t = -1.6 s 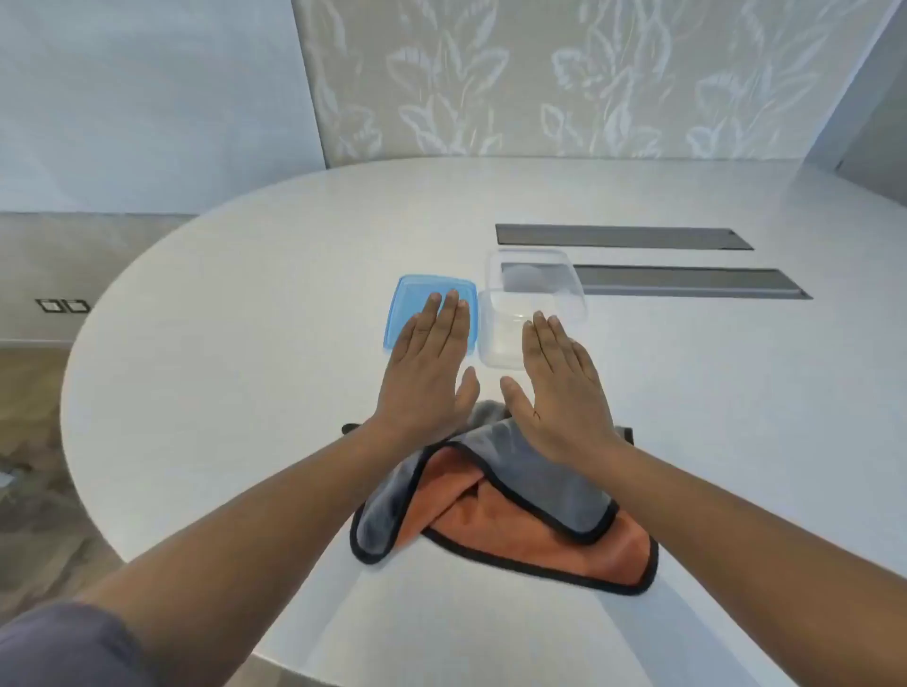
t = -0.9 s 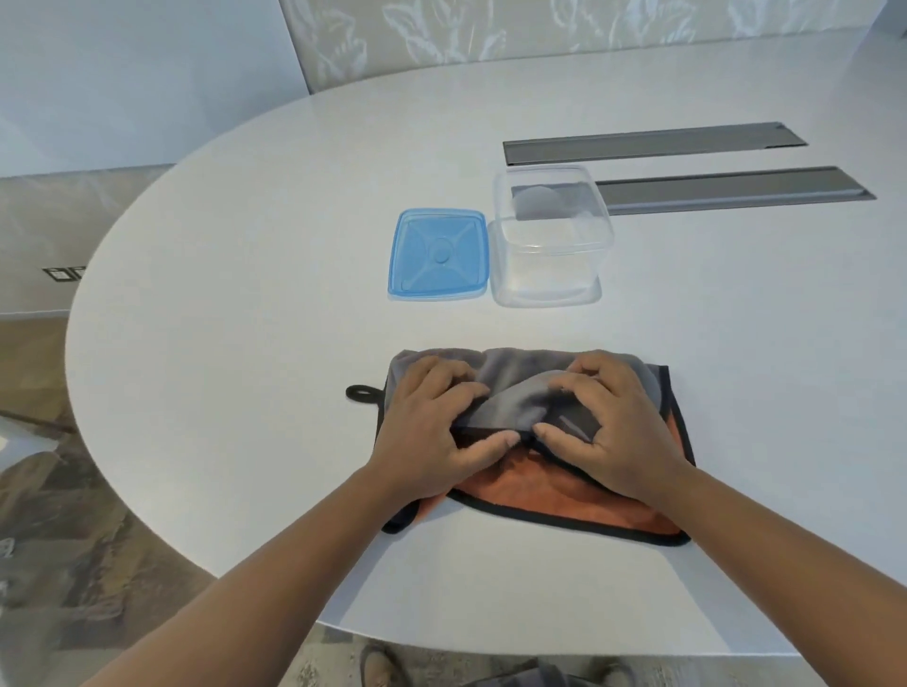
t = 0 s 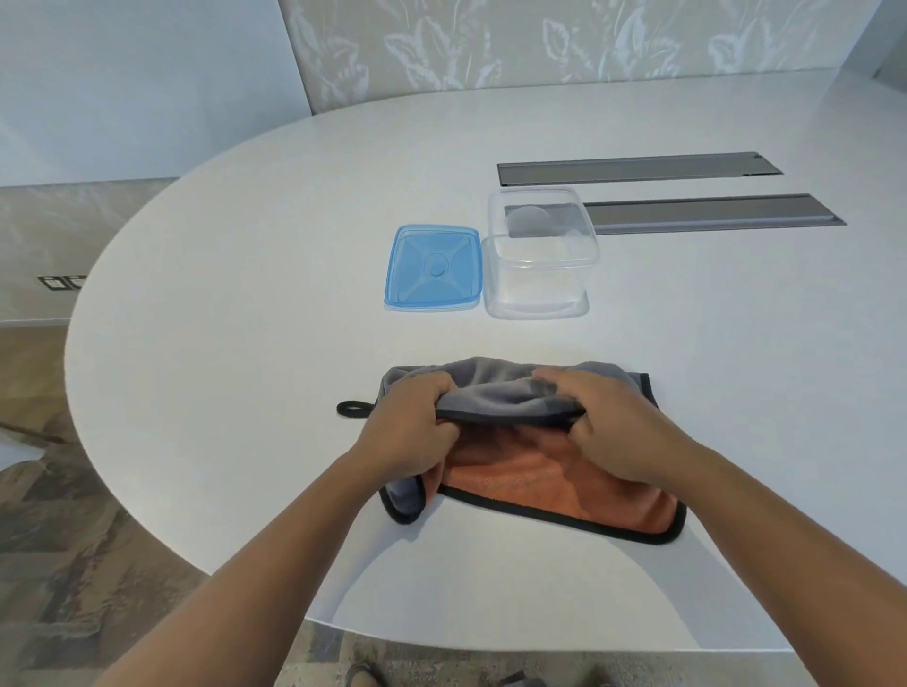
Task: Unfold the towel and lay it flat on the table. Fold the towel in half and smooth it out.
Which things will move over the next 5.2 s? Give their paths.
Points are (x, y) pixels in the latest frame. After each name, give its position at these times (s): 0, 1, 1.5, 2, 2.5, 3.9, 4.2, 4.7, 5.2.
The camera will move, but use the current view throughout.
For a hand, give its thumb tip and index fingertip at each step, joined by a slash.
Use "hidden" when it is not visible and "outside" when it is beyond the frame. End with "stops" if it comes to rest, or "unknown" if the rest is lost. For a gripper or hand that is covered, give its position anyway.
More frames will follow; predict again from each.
orange and grey towel: (517, 442) (517, 436) (520, 417) (526, 489) (532, 468) (524, 457) stops
left hand: (449, 422)/(457, 412) (410, 395)/(401, 382) (383, 318)/(394, 344) (408, 407)/(418, 412) (401, 366)/(384, 349) (396, 449)/(378, 379) (371, 500)/(368, 396) (381, 429)/(378, 374) (327, 443)/(319, 405)
right hand: (585, 416)/(532, 371) (587, 416)/(595, 385) (633, 338)/(635, 356) (609, 396)/(625, 411) (599, 362)/(610, 352) (508, 440)/(498, 398) (496, 440)/(498, 397) (495, 442)/(503, 399) (496, 436)/(507, 393)

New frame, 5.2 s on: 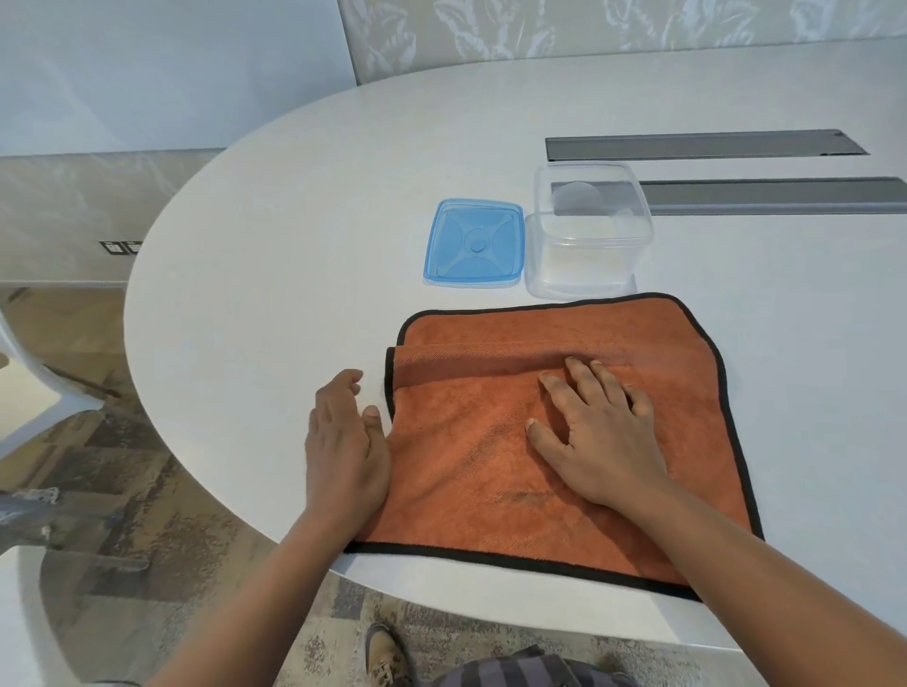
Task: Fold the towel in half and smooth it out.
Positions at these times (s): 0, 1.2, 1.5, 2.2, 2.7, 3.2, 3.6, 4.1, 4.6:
orange and grey towel: (556, 439) (549, 437) (550, 432) (549, 408) (542, 386) (540, 405) (543, 411) stops
left hand: (363, 411)/(357, 373) (475, 328)/(462, 337) (448, 302)/(447, 321) (419, 283)/(423, 278) (403, 274)/(403, 283) (409, 328)/(415, 324) (406, 346)/(415, 326) (420, 384)/(405, 344) (413, 409)/(393, 354)
right hand: (532, 416)/(544, 375) (660, 335)/(670, 367) (679, 324)/(684, 335) (693, 292)/(687, 283) (684, 293)/(686, 282) (689, 342)/(694, 287) (715, 357)/(687, 305) (700, 389)/(679, 343) (694, 414)/(686, 364)

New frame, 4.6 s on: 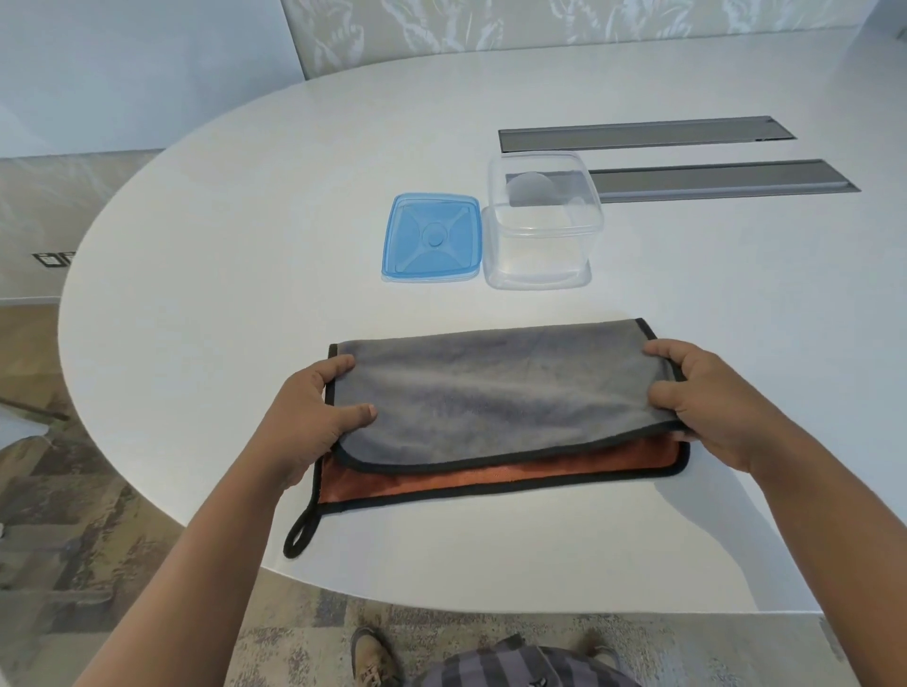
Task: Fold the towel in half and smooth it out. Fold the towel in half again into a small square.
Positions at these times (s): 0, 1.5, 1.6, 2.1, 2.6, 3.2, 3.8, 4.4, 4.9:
orange and grey towel: (503, 404) (507, 402) (512, 390) (517, 369) (511, 370) (507, 368) (509, 367) (517, 367) (538, 363)
left hand: (376, 407)/(353, 353) (472, 403)/(453, 356) (476, 391)/(458, 346) (483, 379)/(455, 327) (462, 370)/(425, 326) (438, 382)/(398, 340) (391, 382)/(350, 356) (404, 358)/(400, 341) (519, 341)/(459, 247)
right hand: (648, 392)/(640, 344) (561, 388)/(567, 346) (564, 377)/(571, 336) (564, 362)/(577, 325) (569, 363)/(597, 325) (529, 397)/(541, 345) (516, 374)/(532, 330) (487, 308)/(500, 285) (493, 273)/(478, 292)

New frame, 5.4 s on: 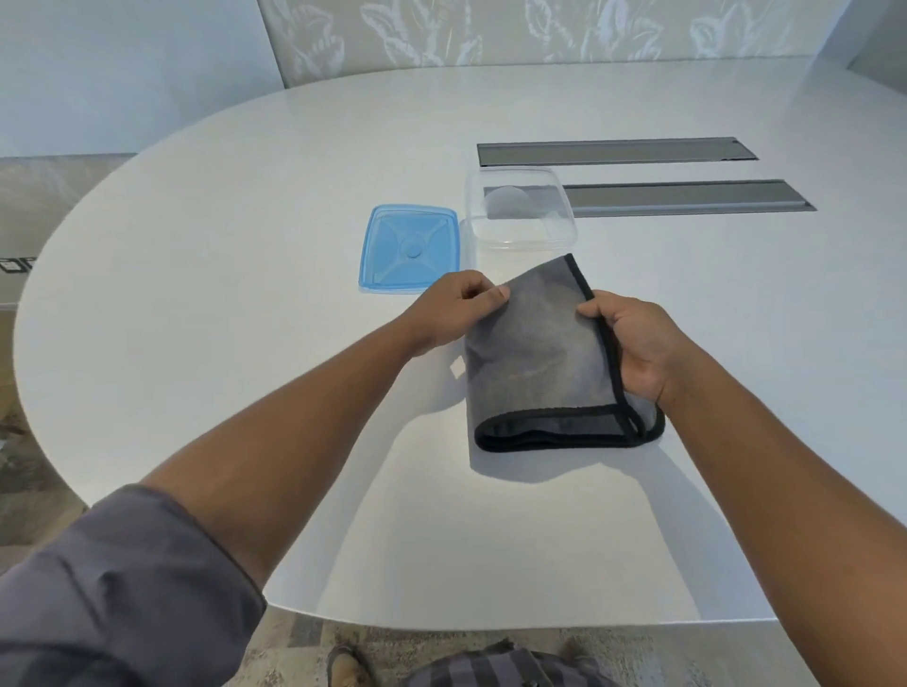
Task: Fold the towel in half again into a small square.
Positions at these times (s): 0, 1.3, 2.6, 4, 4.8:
orange and grey towel: (550, 361) (470, 371) (474, 376) stops
left hand: (507, 285)/(499, 305) (464, 303)/(425, 315) (474, 377)/(477, 337) (434, 343)/(410, 344) (431, 362)/(426, 305)
right hand: (578, 317)/(558, 312) (533, 335)/(521, 344) (484, 362)/(496, 327) (462, 361)/(480, 320) (446, 329)/(465, 292)

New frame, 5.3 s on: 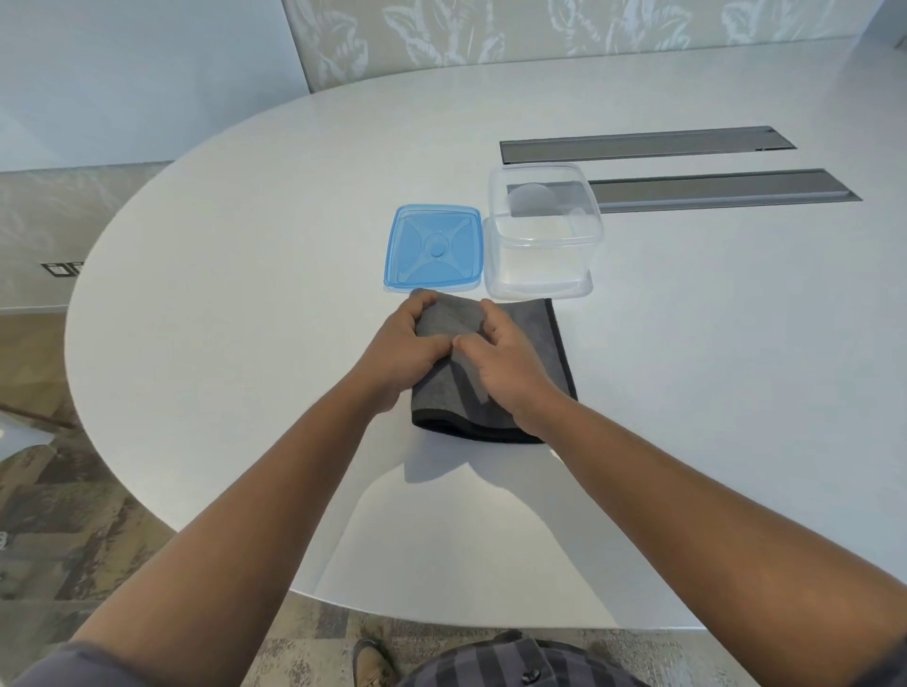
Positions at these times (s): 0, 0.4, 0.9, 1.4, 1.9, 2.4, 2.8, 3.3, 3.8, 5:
orange and grey towel: (493, 368) (507, 362) (522, 359) (512, 360) (502, 358) (514, 362) (521, 364) stops
left hand: (459, 346)/(452, 301) (477, 317)/(463, 266) (529, 330)/(511, 291) (503, 329)/(489, 288) (496, 333)/(491, 294) (516, 329)/(514, 294) (532, 337)/(525, 297) (555, 378)/(537, 308) (555, 375)/(537, 308) (525, 324)/(520, 294)
right hand: (461, 337)/(460, 304) (485, 316)/(465, 313) (533, 319)/(493, 310) (522, 307)/(483, 306) (520, 307)/(481, 302) (536, 309)/(498, 310) (540, 341)/(519, 330) (546, 332)/(537, 324) (520, 349)/(539, 312) (491, 390)/(541, 321)

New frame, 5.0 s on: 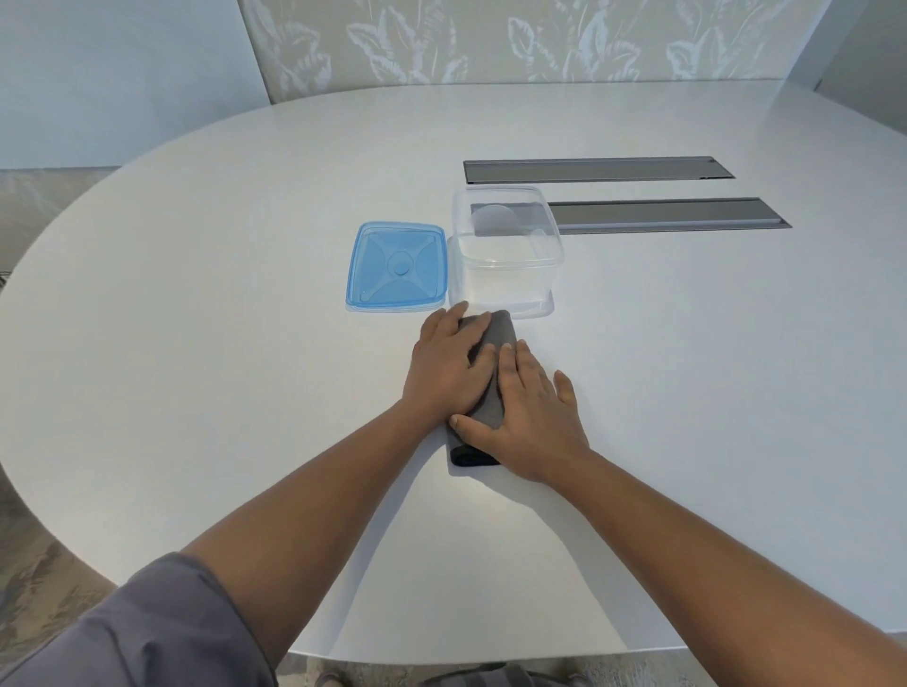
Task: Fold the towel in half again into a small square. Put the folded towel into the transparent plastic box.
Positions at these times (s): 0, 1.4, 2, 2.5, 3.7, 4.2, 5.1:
orange and grey towel: (486, 390) (492, 357) (491, 288) (504, 195) (502, 247) stops
left hand: (490, 345)/(484, 314) (484, 308)/(476, 316) (483, 244)/(471, 239) (498, 158)/(488, 174) (499, 228)/(496, 224) (537, 267)/(525, 254) (518, 254)/(513, 251)
right hand: (455, 413)/(505, 342) (500, 306)/(487, 338) (507, 264)/(513, 252) (513, 171)/(516, 175) (514, 233)/(502, 238) (529, 218)/(518, 221) (521, 235)/(511, 235)

